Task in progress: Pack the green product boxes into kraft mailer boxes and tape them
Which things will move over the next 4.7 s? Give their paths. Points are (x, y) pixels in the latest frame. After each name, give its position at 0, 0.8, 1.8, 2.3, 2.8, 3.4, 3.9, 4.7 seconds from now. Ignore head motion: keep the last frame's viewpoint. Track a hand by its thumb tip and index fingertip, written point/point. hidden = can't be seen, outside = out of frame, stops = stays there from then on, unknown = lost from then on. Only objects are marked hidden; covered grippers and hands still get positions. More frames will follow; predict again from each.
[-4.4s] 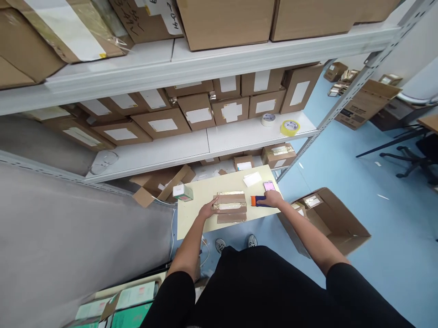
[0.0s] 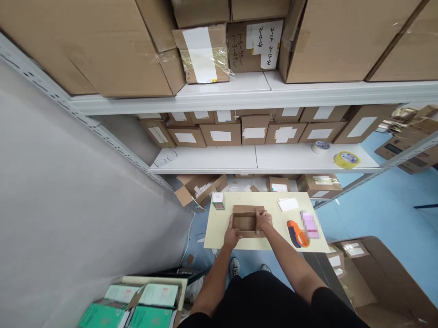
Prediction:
small kraft mailer box: (246, 221) (253, 251) outside outside outside outside (262, 303) (263, 224)
bunch of white packing cushions: hidden hidden hidden outside hidden hidden outside (267, 232)
left hand: (241, 238)/(241, 235) (253, 278)/(253, 272) outside outside outside outside (266, 324)/(263, 314) (252, 239)/(255, 234)
right hand: (254, 234)/(255, 208) (254, 241)/(250, 225) outside outside outside outside (265, 288)/(252, 274) (271, 218)/(268, 208)

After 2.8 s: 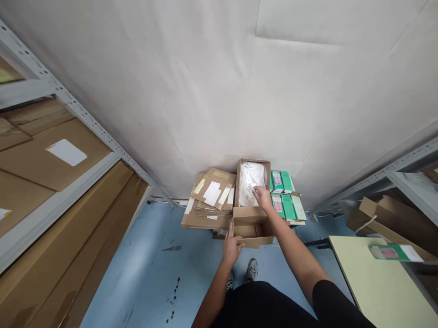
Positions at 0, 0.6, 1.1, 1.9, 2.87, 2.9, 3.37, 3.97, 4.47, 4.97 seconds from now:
small kraft mailer box: (251, 228) (273, 237) (409, 318) outside outside outside outside outside (431, 293) (437, 308)
green and white product box: (396, 252) (396, 252) (396, 252) (396, 252) (385, 238) (384, 238) (411, 243) (409, 296) (398, 290) (396, 297)
bunch of white packing cushions: (256, 192) (276, 249) outside outside outside outside outside hidden hidden hidden
left hand: (243, 246)/(244, 242) (259, 254)/(260, 250) (355, 313)/(361, 310) (402, 299)/(413, 306) (388, 235)/(408, 234) (388, 235)/(406, 235) (415, 230)/(427, 224) (412, 278)/(414, 268) (383, 276)/(396, 281) (386, 291)/(385, 294)
right hand: (254, 192)/(252, 189) (277, 245)/(276, 229) (409, 323)/(409, 303) outside (392, 234)/(399, 233) (393, 234)/(399, 233) outside outside outside outside

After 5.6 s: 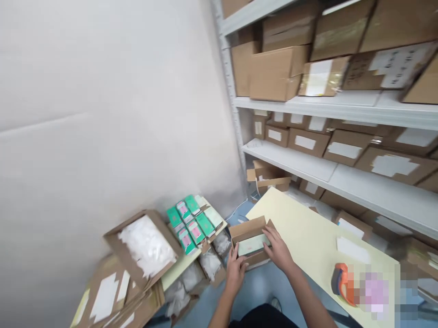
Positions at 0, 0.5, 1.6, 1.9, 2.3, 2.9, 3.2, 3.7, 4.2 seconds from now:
small kraft mailer box: (250, 242) (173, 293) (139, 305) (137, 307) (132, 308) (193, 266) (250, 248) (287, 229) (287, 212)
green and white product box: (253, 244) (163, 302) (121, 313) (119, 316) (114, 321) (185, 274) (249, 253) (288, 231) (285, 210)
bunch of white packing cushions: hidden hidden (150, 236) (142, 238) (147, 303) (199, 266) (252, 249) (286, 232) (287, 216)
right hand: (265, 243)/(261, 231) (193, 270)/(185, 261) (149, 241)/(150, 238) (139, 241)/(141, 238) (150, 299)/(148, 282) (211, 268)/(207, 255) (271, 254)/(268, 241) (305, 248)/(306, 232) (294, 233)/(300, 217)

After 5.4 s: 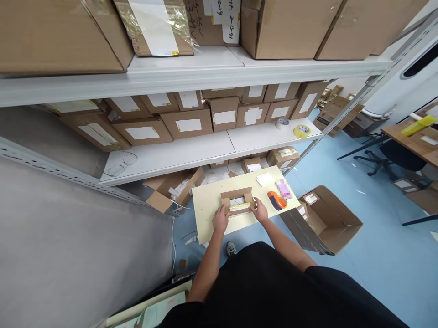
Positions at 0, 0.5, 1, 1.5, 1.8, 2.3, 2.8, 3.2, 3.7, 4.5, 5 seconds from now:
small kraft mailer box: (237, 201) (240, 202) (244, 203) (257, 201) (258, 201) (256, 203) (260, 202) stops
orange and blue tape dispenser: (276, 200) (276, 200) (276, 200) (274, 198) (273, 198) (267, 193) (270, 198) stops
left hand: (228, 213)/(225, 204) (230, 207)/(229, 190) (243, 217)/(238, 203) (258, 217)/(252, 200) (261, 220)/(251, 202) (262, 221)/(251, 202) (259, 202)/(254, 194) (274, 189)/(270, 190) (274, 188)/(272, 190) (240, 197)/(238, 200) (243, 201)/(241, 205)
right hand: (250, 207)/(252, 197) (250, 206)/(256, 194) (262, 203)/(265, 193) (277, 204)/(275, 197) (275, 203)/(275, 199) (273, 198)/(269, 192) (275, 202)/(270, 199) (275, 204)/(272, 202) (276, 203)/(274, 203) (276, 199)/(278, 199) (273, 197)/(274, 197)

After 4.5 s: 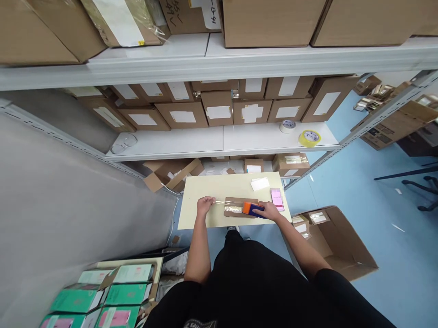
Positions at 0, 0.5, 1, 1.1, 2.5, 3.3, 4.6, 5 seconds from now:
small kraft mailer box: (240, 208) (240, 208) (240, 208) (240, 208) (226, 204) (250, 205) (250, 206) (245, 204)
orange and blue tape dispenser: (253, 210) (251, 208) (251, 207) (251, 207) (232, 201) (281, 208) (266, 204) (278, 208)
left hand: (216, 198)/(215, 200) (223, 202)/(221, 205) (226, 202)/(225, 204) (226, 201)/(225, 203) (220, 196)/(216, 196) (242, 197)/(243, 197) (238, 199)/(236, 201) (231, 198)/(231, 201)
right hand: (253, 209)/(258, 210) (251, 208)/(254, 207) (251, 205)/(252, 204) (251, 205)/(252, 204) (232, 201)/(240, 201) (278, 206)/(288, 211) (264, 204)/(272, 206) (277, 206)/(284, 210)

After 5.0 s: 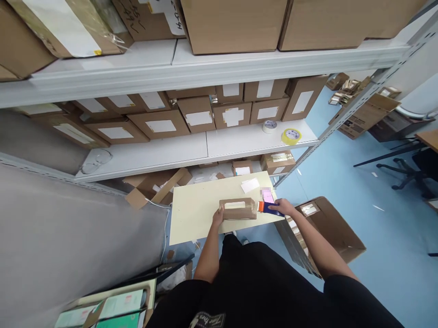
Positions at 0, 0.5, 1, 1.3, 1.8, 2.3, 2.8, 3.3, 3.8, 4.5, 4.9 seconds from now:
small kraft mailer box: (237, 209) (217, 210) (236, 205) (236, 205) (234, 203) (233, 203) (229, 201) (229, 194) (225, 193) stops
orange and blue tape dispenser: (270, 208) (222, 208) (258, 201) (262, 203) (253, 206) stops
left hand: (223, 205)/(223, 207) (211, 204)/(209, 204) (228, 200)/(225, 201) (228, 201)/(225, 201) (227, 200)/(223, 201) (227, 199)/(225, 201) (222, 210)/(223, 210) (225, 192)/(222, 185) unknown
right hand: (268, 206)/(276, 210) (222, 208)/(229, 207) (257, 201)/(265, 202) (261, 202)/(268, 202) (255, 209)/(255, 210) (238, 206)/(242, 198) (239, 209)/(241, 206) (249, 193)/(250, 183) (251, 192)/(253, 183) (253, 187)/(256, 179) (260, 180)/(262, 186)

